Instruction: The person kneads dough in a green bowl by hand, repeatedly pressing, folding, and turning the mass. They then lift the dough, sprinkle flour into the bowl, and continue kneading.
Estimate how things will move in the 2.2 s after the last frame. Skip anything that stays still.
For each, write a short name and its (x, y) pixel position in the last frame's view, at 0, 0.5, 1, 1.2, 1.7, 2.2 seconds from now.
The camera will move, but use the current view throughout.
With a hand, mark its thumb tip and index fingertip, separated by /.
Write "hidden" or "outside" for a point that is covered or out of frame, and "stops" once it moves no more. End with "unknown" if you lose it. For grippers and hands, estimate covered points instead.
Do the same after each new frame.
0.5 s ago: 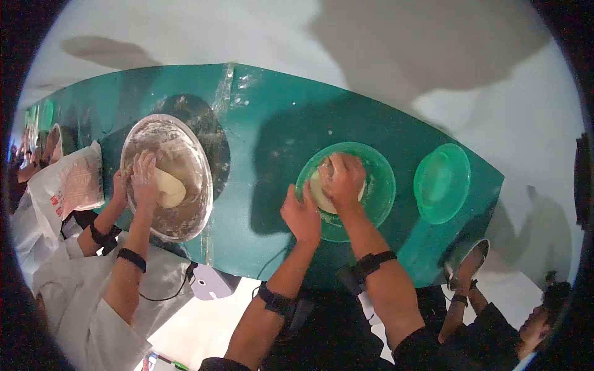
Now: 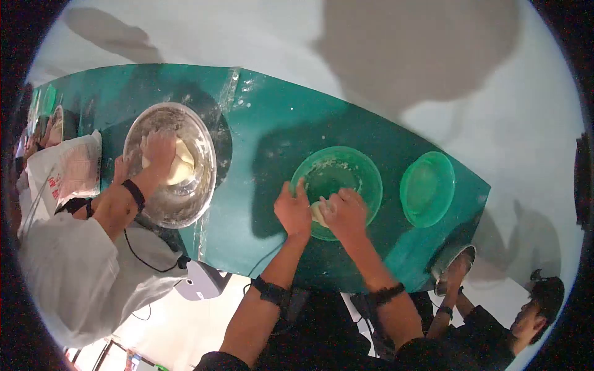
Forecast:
pale dough ball: (327, 212) (325, 192) (328, 193) (329, 194) (322, 193) (324, 183)
right hand: (324, 204)/(332, 203) (316, 172)/(322, 167) (350, 182)/(352, 177) (353, 185)/(353, 187) (322, 178)/(330, 174) (325, 166)/(326, 159)

